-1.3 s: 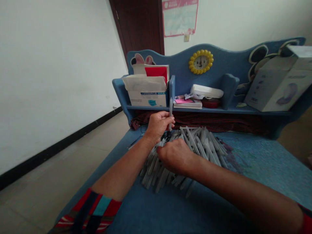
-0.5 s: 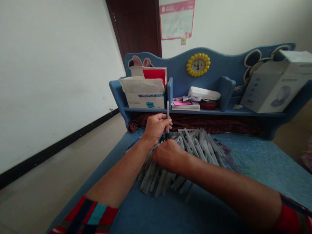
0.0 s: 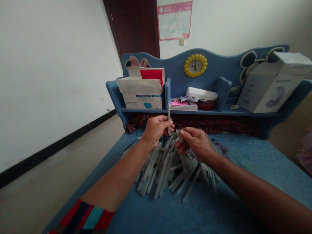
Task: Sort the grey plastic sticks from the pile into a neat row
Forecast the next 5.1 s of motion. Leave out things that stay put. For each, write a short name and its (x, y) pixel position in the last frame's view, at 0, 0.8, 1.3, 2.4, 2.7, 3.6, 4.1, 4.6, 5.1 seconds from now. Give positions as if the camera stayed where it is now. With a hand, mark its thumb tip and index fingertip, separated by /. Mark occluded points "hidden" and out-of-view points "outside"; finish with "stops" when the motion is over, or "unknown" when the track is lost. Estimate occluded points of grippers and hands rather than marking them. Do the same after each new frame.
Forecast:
grey plastic pen stick: (169, 118) (191, 126) (194, 130) (195, 130) (198, 131) (211, 124) (232, 136) (242, 141) (251, 143)
left hand: (174, 122)/(173, 122) (182, 135)/(187, 132) (183, 137)/(188, 137) (185, 134)/(184, 142) (187, 135)/(183, 143) (197, 135)/(196, 143) (194, 137)/(193, 136) (192, 136)/(191, 133) (187, 132)/(186, 131)
right hand: (178, 132)/(178, 139) (207, 122)/(207, 126) (206, 121)/(206, 127) (201, 131)/(200, 132) (202, 131)/(201, 134) (205, 123)/(202, 125) (248, 142)/(247, 142) (249, 143)/(243, 143) (213, 156)/(218, 161)

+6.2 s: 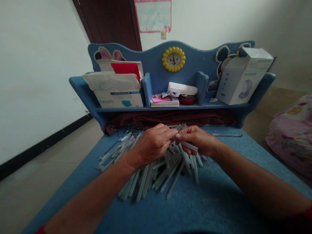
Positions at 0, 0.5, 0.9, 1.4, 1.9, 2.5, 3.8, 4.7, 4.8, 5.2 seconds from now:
grey plastic pen stick: (186, 144) (166, 123) (161, 121) (163, 124) (163, 124) (165, 126) (173, 127) (173, 129) stops
thin black pen refill: hidden hidden (181, 120) (191, 113) (189, 116) (186, 117) hidden hidden hidden hidden
left hand: (171, 139)/(176, 138) (158, 127)/(162, 126) (156, 127)/(159, 126) (157, 129)/(160, 129) (157, 129)/(160, 129) (159, 131)/(162, 131) (168, 137)/(172, 136) (168, 139)/(171, 138) stops
right hand: (175, 134)/(178, 144) (174, 146)/(172, 148) (193, 115)/(193, 114) (211, 104)/(211, 104) (209, 104)/(210, 105) (204, 107)/(205, 108) (196, 126)/(195, 129) (202, 133)/(199, 134) (197, 128)/(195, 128) (189, 122)/(189, 121)

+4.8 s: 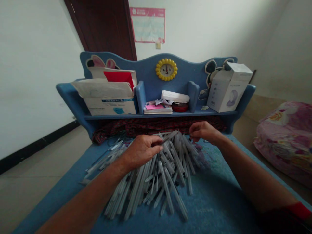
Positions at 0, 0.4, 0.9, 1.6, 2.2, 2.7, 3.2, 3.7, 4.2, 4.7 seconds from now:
left hand: (161, 148)/(165, 147) (161, 149)/(165, 149) (161, 150)/(165, 152) (159, 153)/(164, 156) (160, 152)/(162, 156) (159, 150)/(162, 153) (159, 149)/(162, 152) (159, 148)/(162, 150) stops
right hand: (191, 136)/(188, 136) (182, 131)/(182, 130) (179, 134)/(179, 133) (177, 137)/(178, 136) (179, 138)/(178, 140) (178, 134)/(182, 143) (178, 134)/(182, 142) (179, 132)/(182, 140) (178, 138)/(178, 139) (178, 136)/(183, 143)

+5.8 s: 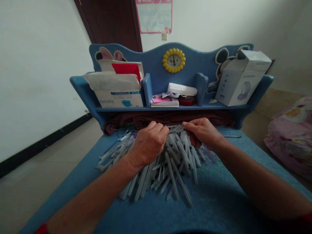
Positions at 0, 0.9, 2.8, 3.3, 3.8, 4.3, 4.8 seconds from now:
grey plastic pen stick: (174, 130) (146, 112) (130, 103) (124, 108) (148, 112) (152, 115) (162, 122)
left hand: (166, 135)/(164, 137) (148, 121)/(145, 123) (133, 114)/(130, 116) (133, 112)/(131, 114) (156, 117)/(154, 117) (159, 117)/(157, 118) (167, 123)/(166, 124)
right hand: (182, 123)/(189, 135) (169, 147)/(177, 155) unknown

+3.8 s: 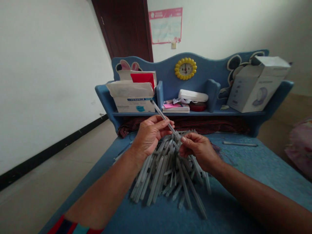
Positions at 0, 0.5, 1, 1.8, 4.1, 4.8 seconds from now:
grey plastic pen stick: (163, 117) (166, 120) (174, 127) (174, 130) hidden (246, 146)
left hand: (171, 121)/(168, 121) (174, 122)/(171, 122) (181, 128)/(179, 128) (184, 135)/(180, 134) (162, 137)/(158, 139) (165, 142)/(161, 143)
right hand: (181, 138)/(183, 144) (184, 138)/(185, 143) (188, 141)/(189, 146) (187, 147)/(186, 148) unknown

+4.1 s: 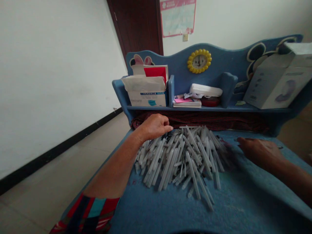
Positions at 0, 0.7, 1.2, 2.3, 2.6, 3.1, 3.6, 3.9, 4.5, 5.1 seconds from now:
grey plastic pen stick: hidden hidden hidden (202, 133) (201, 133) (190, 131) (194, 135) (195, 138) (192, 141) (199, 128)
thin black pen refill: hidden hidden hidden hidden hidden (227, 152) (222, 148) (219, 146) (214, 141) hidden
left hand: (173, 129)/(169, 131) (175, 133)/(171, 134) (175, 137)/(175, 139) (200, 143)/(200, 142) (198, 142)/(198, 142) (188, 135)/(189, 134) (190, 137)/(190, 139) (190, 140)/(190, 142) (192, 144)/(192, 147) (197, 135)/(196, 134)

